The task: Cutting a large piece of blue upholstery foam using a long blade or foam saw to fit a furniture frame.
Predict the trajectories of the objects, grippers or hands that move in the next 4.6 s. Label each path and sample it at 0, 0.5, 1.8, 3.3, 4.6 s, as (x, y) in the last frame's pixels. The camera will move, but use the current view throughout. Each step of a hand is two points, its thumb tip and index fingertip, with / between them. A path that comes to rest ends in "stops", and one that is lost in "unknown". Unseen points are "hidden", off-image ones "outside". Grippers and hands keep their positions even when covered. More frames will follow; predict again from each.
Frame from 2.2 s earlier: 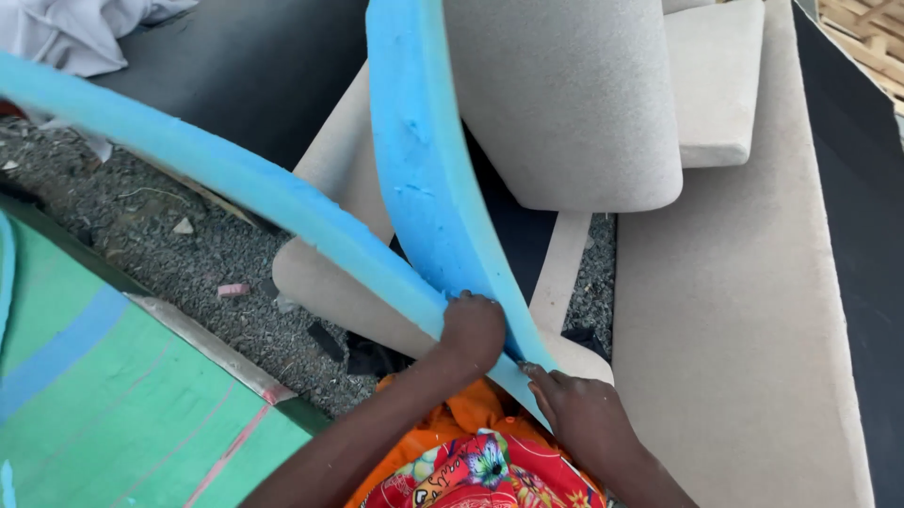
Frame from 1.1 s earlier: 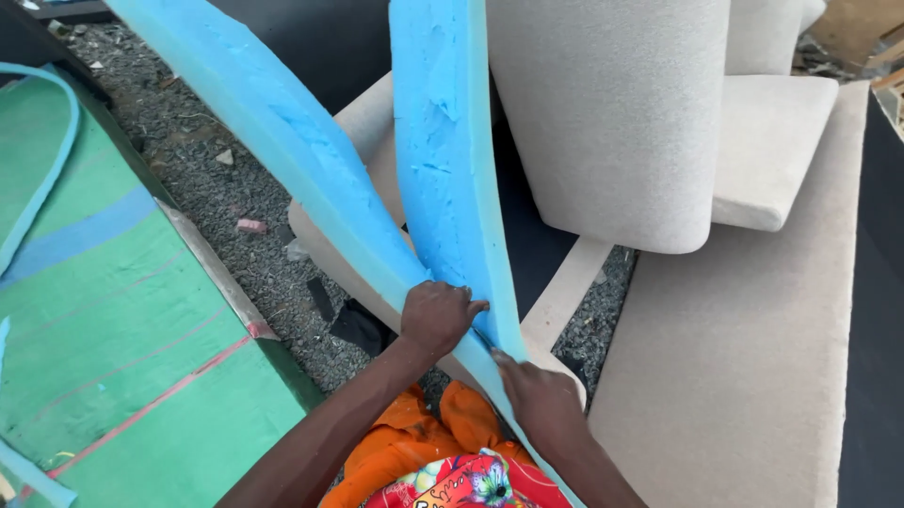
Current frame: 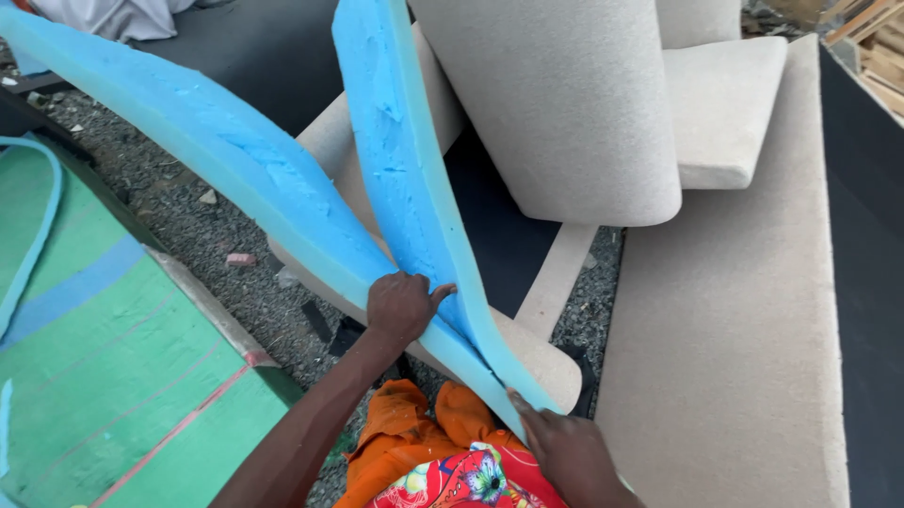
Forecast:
blue foam slab: (282, 198) (290, 195) (319, 210) (289, 201) (312, 202)
blue foam slab: (407, 183) (405, 179) (423, 182) (442, 176) (428, 182)
long-bladed knife: (483, 363) (499, 381) (506, 367) (482, 357) (519, 400)
left hand: (454, 286)/(417, 298) (464, 322)/(454, 308) (471, 365)/(468, 302) (454, 380)/(490, 306) (485, 351)/(471, 335)
right hand: (525, 427)/(517, 385) (547, 442)/(534, 405) (548, 432)/(537, 392) (517, 400)/(505, 372) (550, 453)/(539, 417)

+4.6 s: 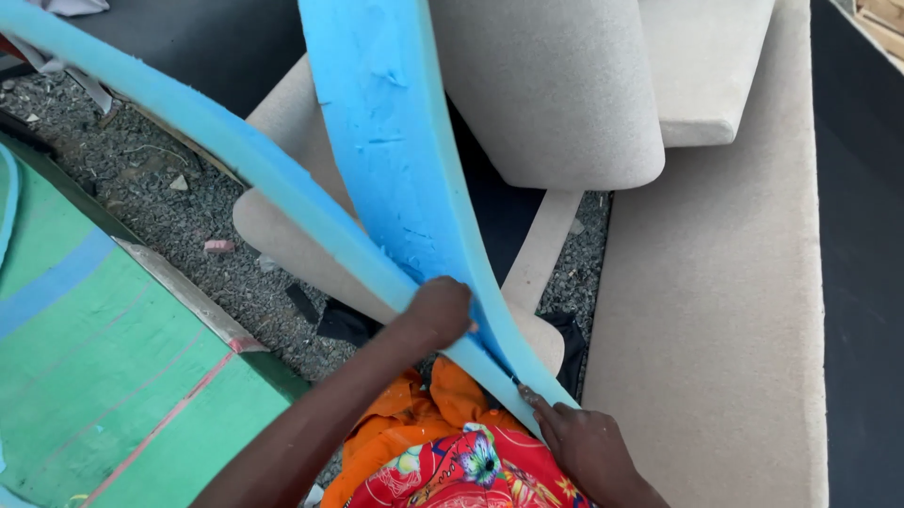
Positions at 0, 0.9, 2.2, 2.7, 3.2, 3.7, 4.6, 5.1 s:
blue foam slab: (275, 183) (279, 206) (328, 201) (330, 212) (317, 245) (313, 239) (325, 249) (315, 240)
blue foam slab: (398, 155) (410, 150) (400, 162) (404, 162) (405, 173) (403, 170) (402, 168) (397, 175)
long-bladed knife: (506, 373) (510, 370) (534, 407) (544, 418) (539, 422) (556, 438) (574, 448) (572, 451)
left hand: (469, 326)/(454, 311) (447, 336)/(483, 314) (497, 371)/(512, 353) (477, 383)/(513, 349) (475, 405)/(512, 350) (473, 407)/(513, 343) (469, 408)/(513, 338) (486, 407)/(522, 343)
right hand: (539, 422)/(526, 388) (558, 429)/(545, 398) (572, 459)/(588, 448) (593, 492)/(608, 486) (592, 491)/(600, 481) (597, 482)/(606, 470) (606, 485)/(615, 482) unknown

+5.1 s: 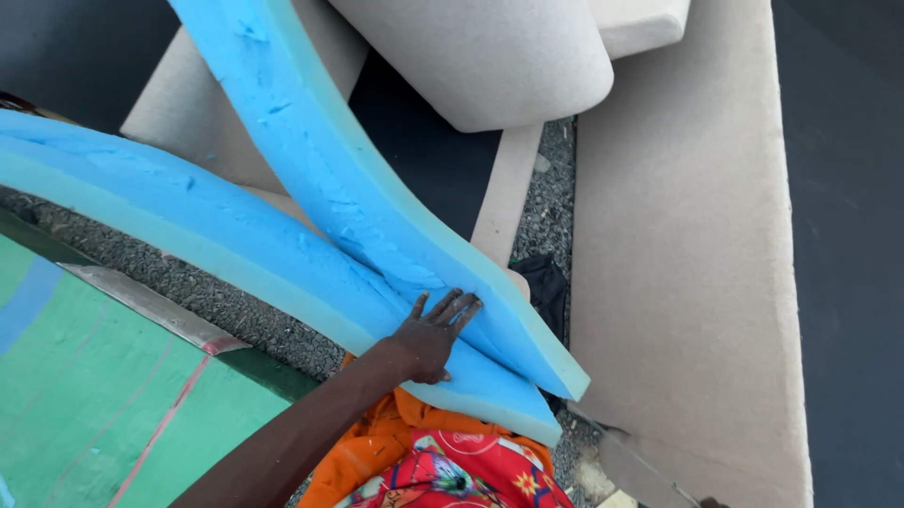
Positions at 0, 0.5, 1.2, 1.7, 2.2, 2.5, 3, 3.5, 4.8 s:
blue foam slab: (233, 233) (213, 218) (208, 227) (223, 216) (214, 224) (206, 237) (206, 281) (200, 265) (211, 268)
blue foam slab: (311, 148) (333, 159) (326, 170) (355, 139) (363, 114) (362, 117) (366, 122) (358, 124) (358, 119)
long-bladed knife: (555, 401) (554, 404) (492, 348) (437, 300) (421, 291) (434, 304) (442, 309) (473, 334) (479, 330)
left hand: (448, 376)/(477, 306) (448, 378)/(480, 311) (453, 353)/(469, 320) (414, 284)/(432, 258) (410, 303)/(428, 257) (407, 304)/(430, 254) (407, 314)/(437, 252) (447, 290)/(455, 281) (422, 312)/(457, 269)

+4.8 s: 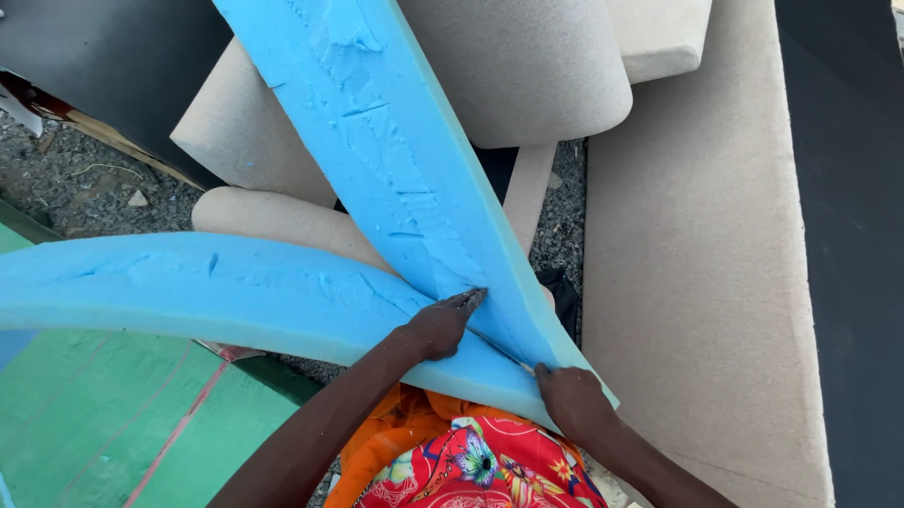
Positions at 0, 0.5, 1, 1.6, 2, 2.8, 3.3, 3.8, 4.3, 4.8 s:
blue foam slab: (240, 289) (240, 298) (262, 308) (280, 303) (256, 307) (235, 332) (232, 339) (248, 333) (248, 306) (273, 223)
blue foam slab: (388, 141) (390, 141) (408, 143) (416, 138) (403, 139) (394, 143) (395, 144) (408, 147) (380, 149) (394, 147)
long-bladed knife: (504, 351) (520, 358) (537, 371) (476, 322) (479, 330) (495, 347) (502, 355) (534, 375) (558, 401) hidden
left hand: (448, 333)/(483, 290) (446, 335)/(485, 291) (451, 345)/(489, 285) (462, 340)/(493, 280) (463, 345)/(493, 280) (456, 354)/(491, 284) (450, 362)/(492, 290) (447, 361)/(495, 291) (399, 314)/(393, 307) (413, 345)/(423, 328)
right hand: (551, 392)/(550, 372) (574, 405)/(573, 391) (583, 418)/(585, 391) (498, 340)/(500, 352) (512, 348)/(512, 366) (530, 360)/(534, 373) (544, 382)/(547, 377) (578, 410)/(578, 402) (583, 431)/(585, 423) (588, 431)/(593, 415)

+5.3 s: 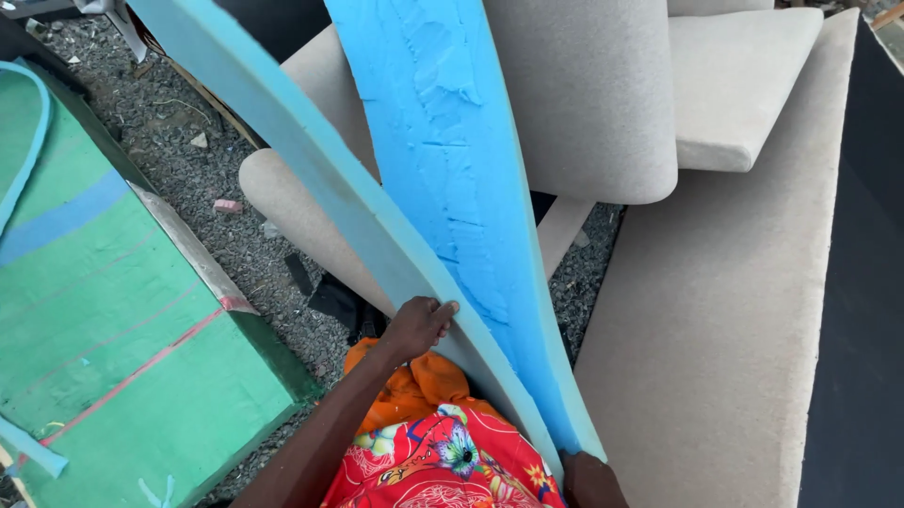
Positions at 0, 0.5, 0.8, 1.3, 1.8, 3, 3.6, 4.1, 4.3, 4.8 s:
blue foam slab: (353, 205) (366, 200) (287, 190) (277, 222) (280, 215) (256, 217) (248, 213) (249, 212) (253, 218) (270, 216)
blue foam slab: (449, 162) (476, 146) (390, 145) (350, 139) (395, 161) (451, 124) (442, 117) (444, 118) (445, 120) (432, 114)
long-bladed knife: hidden hidden hidden (524, 380) (502, 349) (470, 320) (464, 315) (476, 333) (475, 329) (505, 359)
left hand: (455, 306)/(442, 333) (431, 271)/(429, 298) (372, 293)/(377, 316) (424, 291)/(417, 304) (440, 304)/(471, 276) (443, 322)/(484, 270) (439, 328)/(482, 269) (438, 332)/(482, 272) (437, 333)/(482, 273) (482, 339)/(504, 329)
right hand: (551, 475)/(559, 466) (618, 451)/(611, 439) (559, 420)/(564, 420) (536, 408)/(543, 413) (537, 400)/(546, 397) (488, 322)/(487, 337) (484, 323)/(483, 335) (500, 344)/(500, 365) (500, 345)/(501, 366) (520, 371)/(518, 395)

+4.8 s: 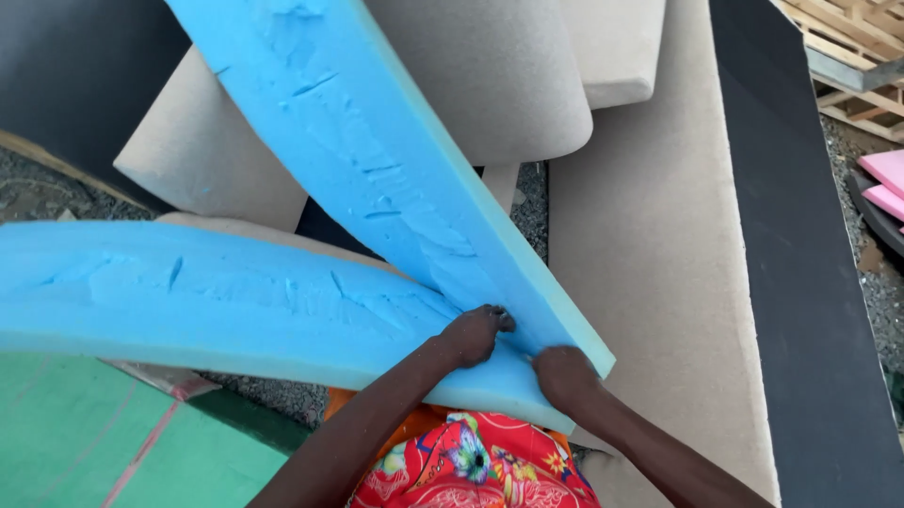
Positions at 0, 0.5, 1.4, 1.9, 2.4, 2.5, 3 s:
blue foam slab: (226, 299) (237, 303) (223, 316) (250, 348) (144, 446) (92, 456) outside
blue foam slab: (353, 127) (353, 117) (330, 94) stops
long-bladed knife: (520, 351) (526, 350) (556, 327) (516, 328) (458, 330) (408, 352) outside
left hand: (493, 342)/(509, 324) (480, 349)/(510, 314) (342, 337)/(307, 307) (276, 349)/(257, 352) (149, 473)/(187, 467) (86, 496)/(128, 490) outside
right hand: (539, 358)/(545, 380) (562, 373)/(565, 393) (584, 401)/(588, 395) (555, 368)/(561, 368) (492, 363)/(493, 366) (466, 382)/(467, 380) outside

